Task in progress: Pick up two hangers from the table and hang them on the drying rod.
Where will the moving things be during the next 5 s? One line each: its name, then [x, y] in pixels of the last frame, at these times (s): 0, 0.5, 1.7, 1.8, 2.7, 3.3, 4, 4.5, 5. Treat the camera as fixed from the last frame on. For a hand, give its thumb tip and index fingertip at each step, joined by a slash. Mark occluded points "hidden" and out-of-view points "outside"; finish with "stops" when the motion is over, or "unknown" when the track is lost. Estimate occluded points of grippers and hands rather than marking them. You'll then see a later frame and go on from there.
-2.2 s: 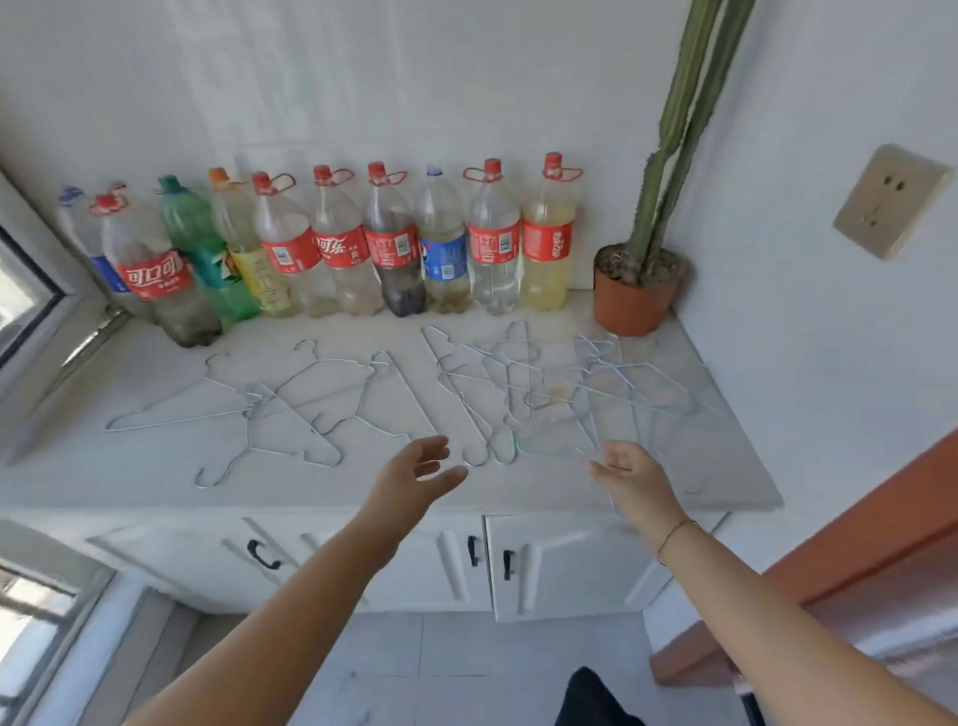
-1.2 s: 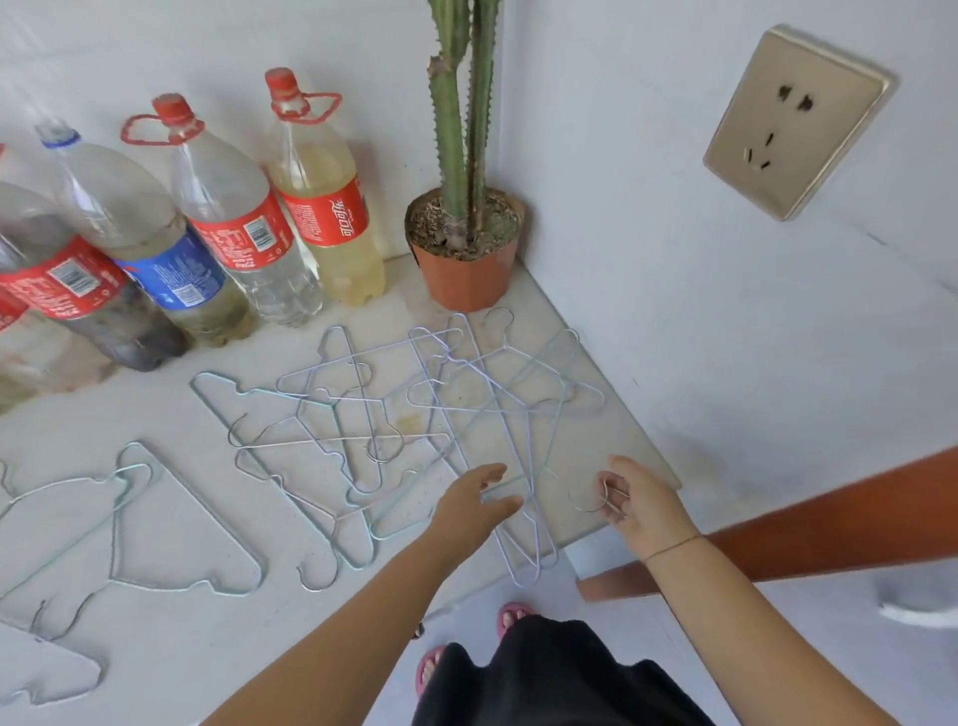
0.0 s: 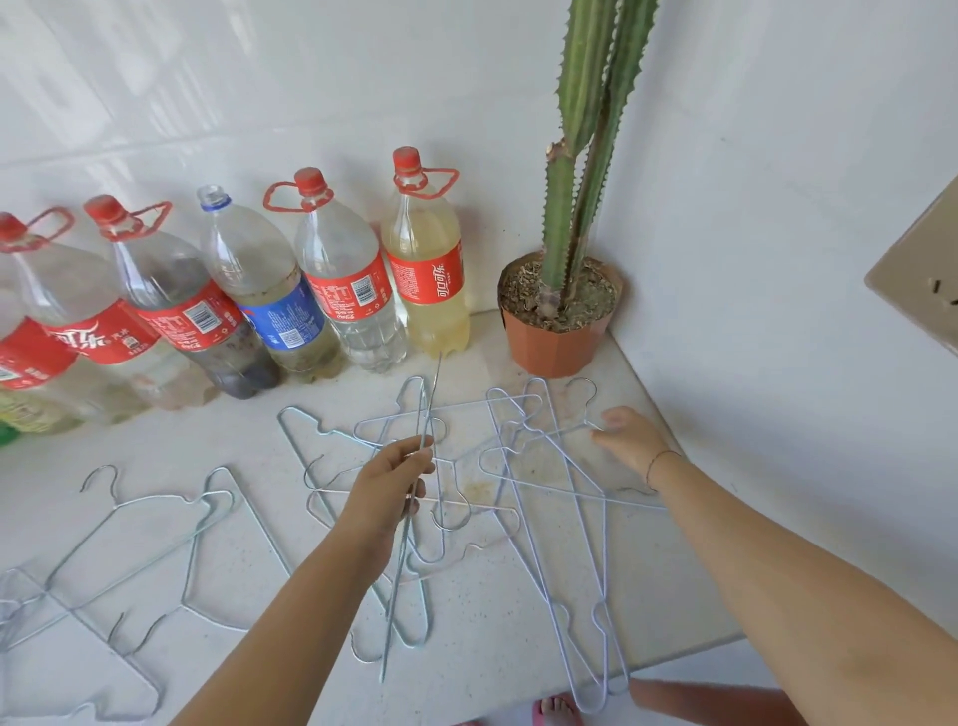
pale green wire hanger: [410, 516] [451, 519] outside outside hidden hidden hidden hidden hidden
pale blue wire hanger: [581, 461] [581, 503] outside outside hidden hidden hidden hidden hidden
left hand: [429, 452]/[437, 442] [451, 464]/[454, 450] outside outside unknown
right hand: [586, 434]/[601, 421] [586, 435]/[590, 453] [361, 692]/[329, 725] outside unknown

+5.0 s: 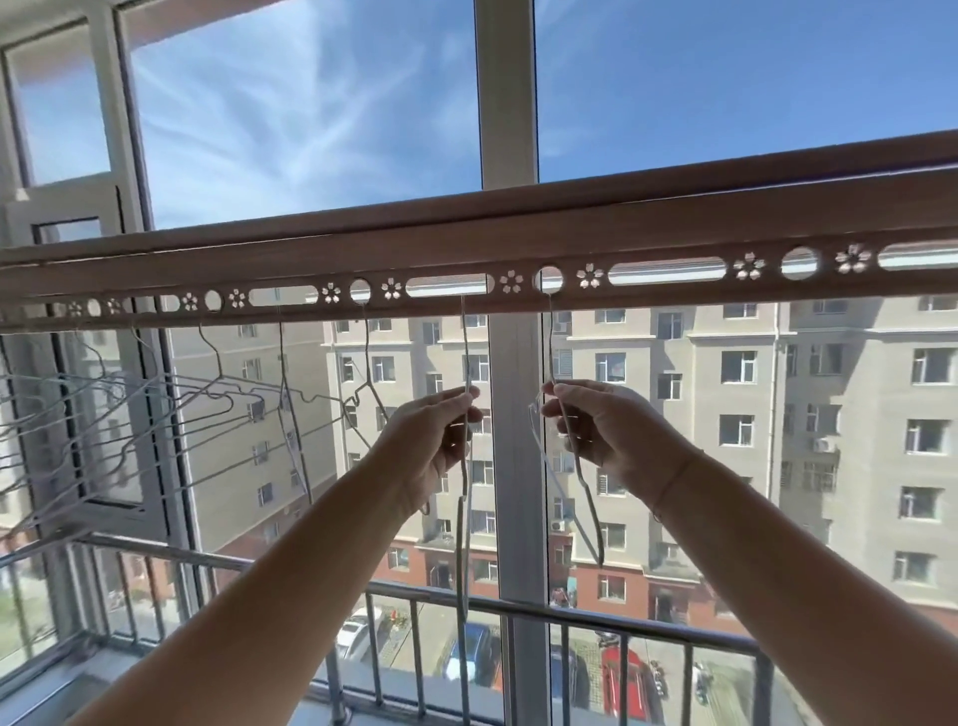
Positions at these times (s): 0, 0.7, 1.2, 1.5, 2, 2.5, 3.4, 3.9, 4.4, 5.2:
pale green wire hanger: [464, 494] [475, 472] stops
left hand: [469, 401]/[484, 396] [452, 648]/[470, 640] outside outside unknown
right hand: [554, 393]/[539, 391] [627, 594]/[628, 583] outside outside unknown

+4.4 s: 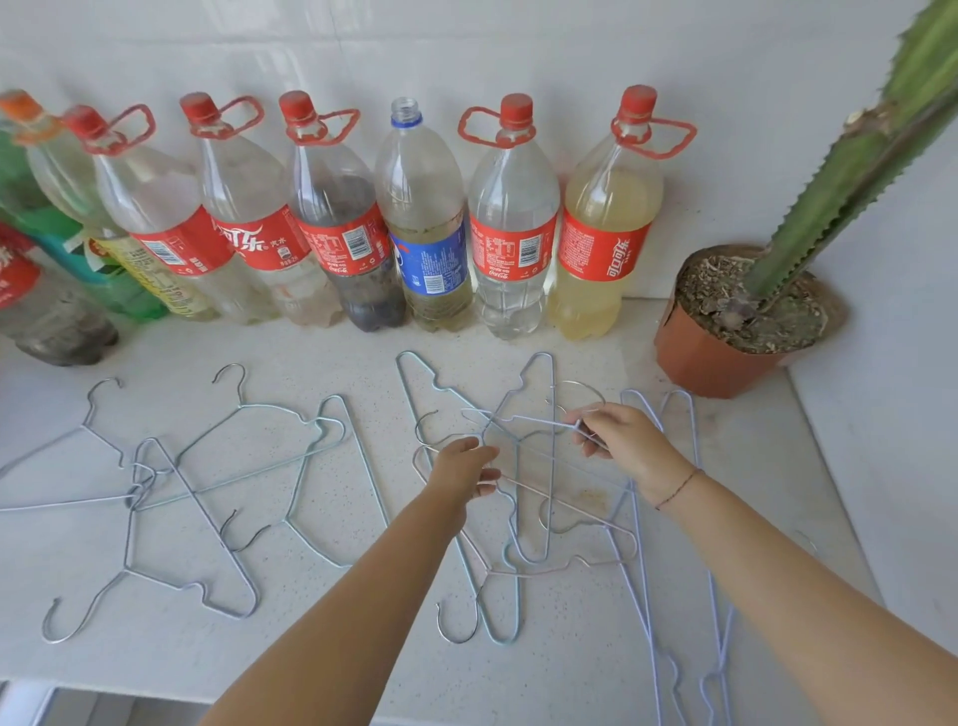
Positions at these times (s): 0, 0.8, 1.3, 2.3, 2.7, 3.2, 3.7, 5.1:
lavender wire hanger: [551, 425] [555, 458] [416, 591] hidden hidden hidden hidden hidden
light blue wire hanger: [528, 454] [483, 482] [248, 633] hidden hidden hidden hidden hidden
left hand: [498, 452]/[483, 444] [464, 429]/[471, 429] [216, 568]/[236, 552] unknown
right hand: [584, 410]/[564, 422] [560, 443]/[533, 413] [374, 538]/[356, 509] unknown

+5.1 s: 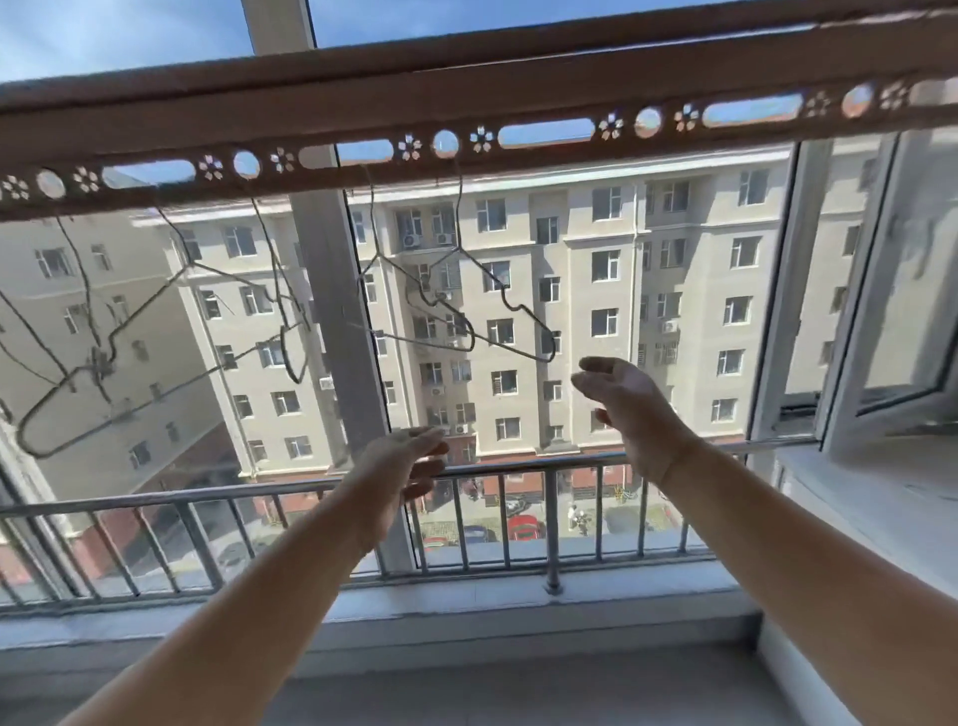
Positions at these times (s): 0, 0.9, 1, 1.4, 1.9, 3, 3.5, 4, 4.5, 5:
white wire hanger: outside outside outside outside outside outside outside outside [917, 503] [933, 503]
left hand: [442, 434]/[452, 436] outside outside outside outside outside outside outside [938, 482]/[946, 485] outside
right hand: [573, 375]/[573, 360] outside outside outside outside outside outside outside outside outside

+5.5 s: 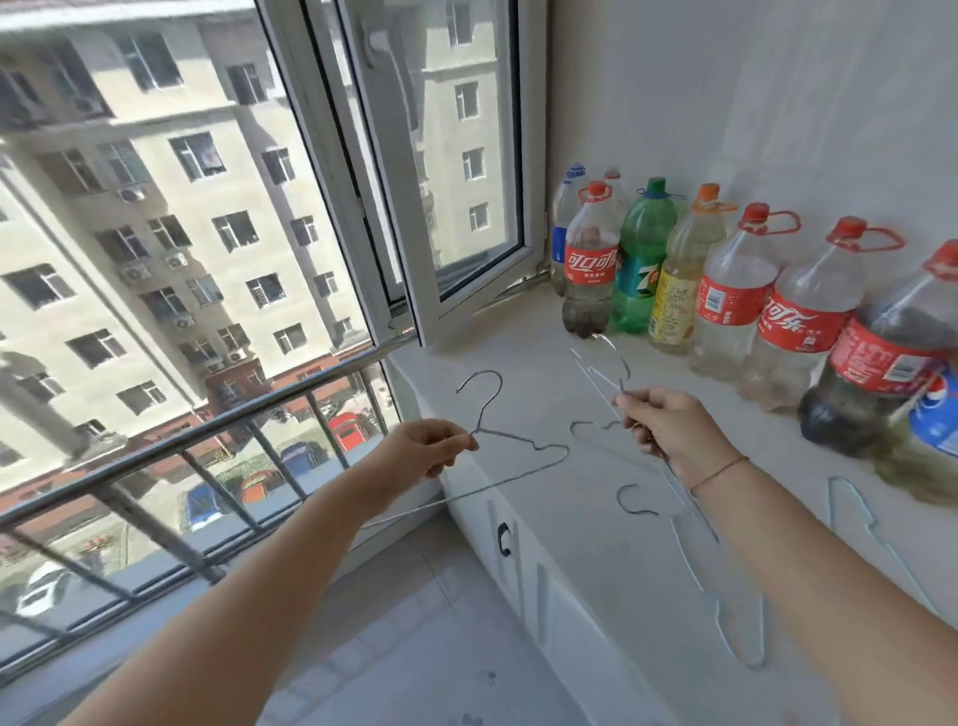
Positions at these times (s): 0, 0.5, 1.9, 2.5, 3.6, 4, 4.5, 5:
white wire hanger: [467, 469] [491, 642] hidden hidden hidden hidden hidden hidden
pale blue wire hanger: [644, 434] [556, 610] hidden hidden hidden hidden hidden hidden
left hand: [466, 439]/[477, 449] [446, 585]/[463, 592] unknown
right hand: [616, 398]/[612, 402] [495, 566]/[497, 568] unknown

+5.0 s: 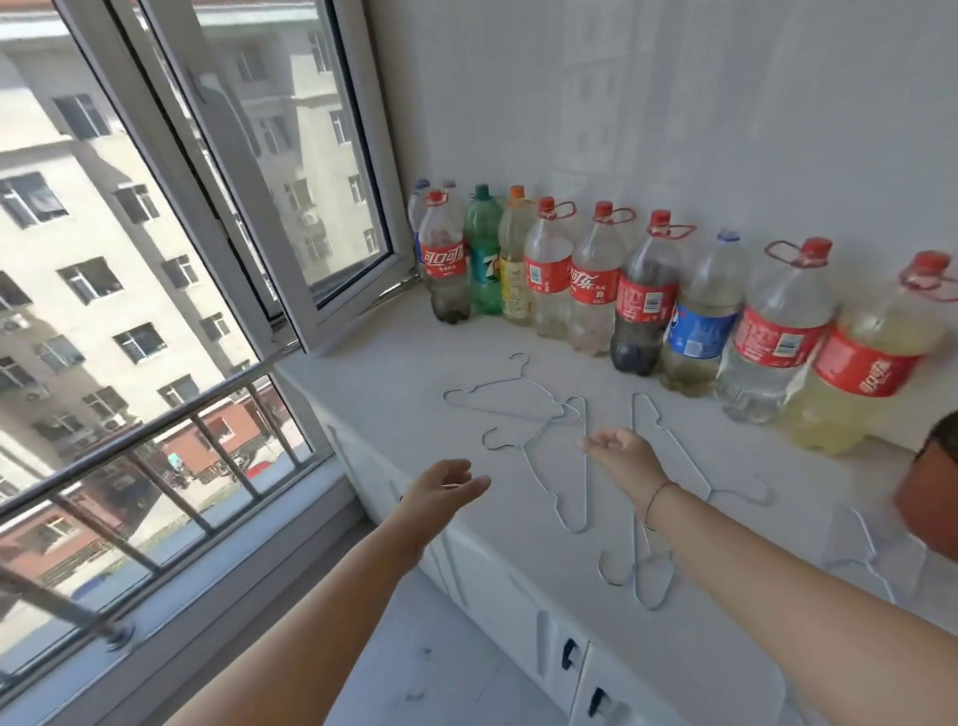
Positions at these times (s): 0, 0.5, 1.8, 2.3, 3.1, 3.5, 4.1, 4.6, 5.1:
pale teal wire hanger: [512, 398] [512, 398] [557, 404] [564, 409] [581, 405] [505, 393] outside outside outside
pale teal wire hanger: [560, 461] [560, 461] [560, 461] [561, 453] [547, 446] [458, 416] outside hidden hidden
left hand: [487, 476]/[473, 462] [502, 443]/[493, 446] [518, 440]/[516, 446] [524, 443]/[526, 442] [554, 420]/[557, 412] [452, 399]/[432, 368] outside outside outside
right hand: [578, 443]/[590, 439] [548, 380]/[560, 396] [590, 414]/[592, 411] [589, 428]/[595, 428] [599, 409]/[600, 404] [497, 381]/[484, 376] outside outside outside

